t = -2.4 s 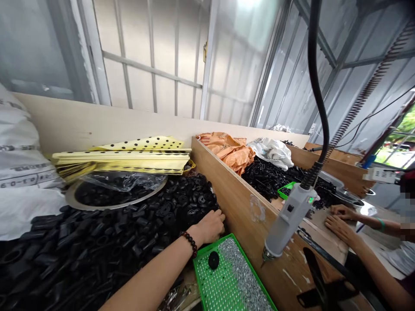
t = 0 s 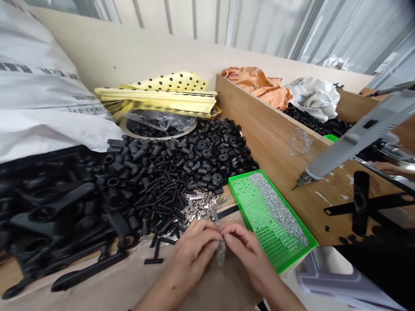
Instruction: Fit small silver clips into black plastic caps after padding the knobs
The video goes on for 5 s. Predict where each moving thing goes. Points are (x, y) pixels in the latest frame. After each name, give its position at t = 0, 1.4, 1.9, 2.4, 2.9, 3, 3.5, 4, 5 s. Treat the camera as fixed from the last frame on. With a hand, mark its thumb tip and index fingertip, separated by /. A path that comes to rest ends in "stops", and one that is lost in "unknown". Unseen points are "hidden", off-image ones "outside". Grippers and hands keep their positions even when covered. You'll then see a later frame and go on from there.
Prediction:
left hand: (215, 240)/(223, 246) (210, 259)/(216, 258) (216, 268)/(226, 268) (217, 266)/(226, 267) unknown
right hand: (225, 235)/(220, 240) (226, 247)/(221, 249) (230, 255)/(223, 249) (230, 258)/(222, 257) (229, 245)/(218, 235) (227, 244)/(216, 235) (219, 243)/(212, 224) (225, 231)/(215, 210) (219, 222)/(205, 217)

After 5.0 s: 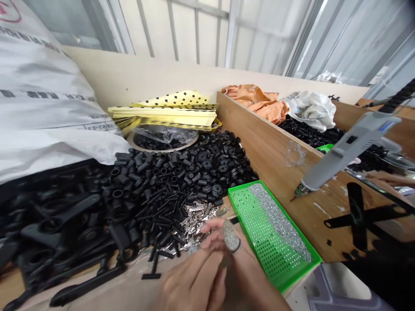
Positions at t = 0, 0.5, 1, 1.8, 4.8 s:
left hand: (216, 268)/(224, 260) (219, 271)/(230, 266) (207, 266)/(213, 267) (207, 279)/(217, 276) (204, 263)/(212, 265)
right hand: (217, 235)/(203, 229) (207, 242)/(194, 227) (223, 244)/(210, 215) (205, 254)/(192, 236) (195, 261)/(188, 253)

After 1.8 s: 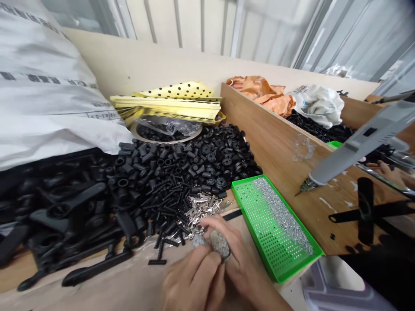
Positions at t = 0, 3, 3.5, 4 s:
left hand: (214, 266)/(223, 263) (209, 251)/(217, 253) (206, 254)/(210, 248) (199, 250)/(205, 258)
right hand: (210, 243)/(197, 225) (200, 249)/(192, 242) unknown

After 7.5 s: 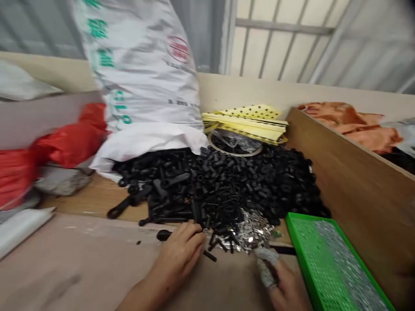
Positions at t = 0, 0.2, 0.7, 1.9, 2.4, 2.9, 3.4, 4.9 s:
small black plastic pin: hidden hidden hidden (278, 263) (265, 266) (257, 261) (228, 170) hidden
left hand: (202, 239)/(210, 239) (223, 248)/(229, 246) (235, 237)/(237, 240) (268, 269)/(278, 259) (261, 244)/(260, 243) (238, 244)/(246, 228) (232, 238)/(241, 215) (237, 231)/(234, 210)
right hand: (269, 276)/(261, 260) (274, 283)/(257, 259) (267, 281)/(251, 261) (290, 270)/(278, 260) (274, 274)/(267, 264) (270, 264)/(257, 259) (232, 166)/(226, 170) (192, 178)/(197, 184)

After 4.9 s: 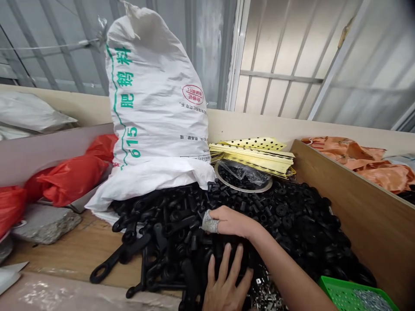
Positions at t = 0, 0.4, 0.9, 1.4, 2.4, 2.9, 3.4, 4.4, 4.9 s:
small black plastic pin: hidden hidden hidden hidden (237, 225) outside outside outside hidden
right hand: (203, 226)/(208, 235) (194, 233)/(200, 239) (201, 185)/(201, 182) (204, 197)/(203, 192) (241, 227)/(235, 234) outside outside outside outside

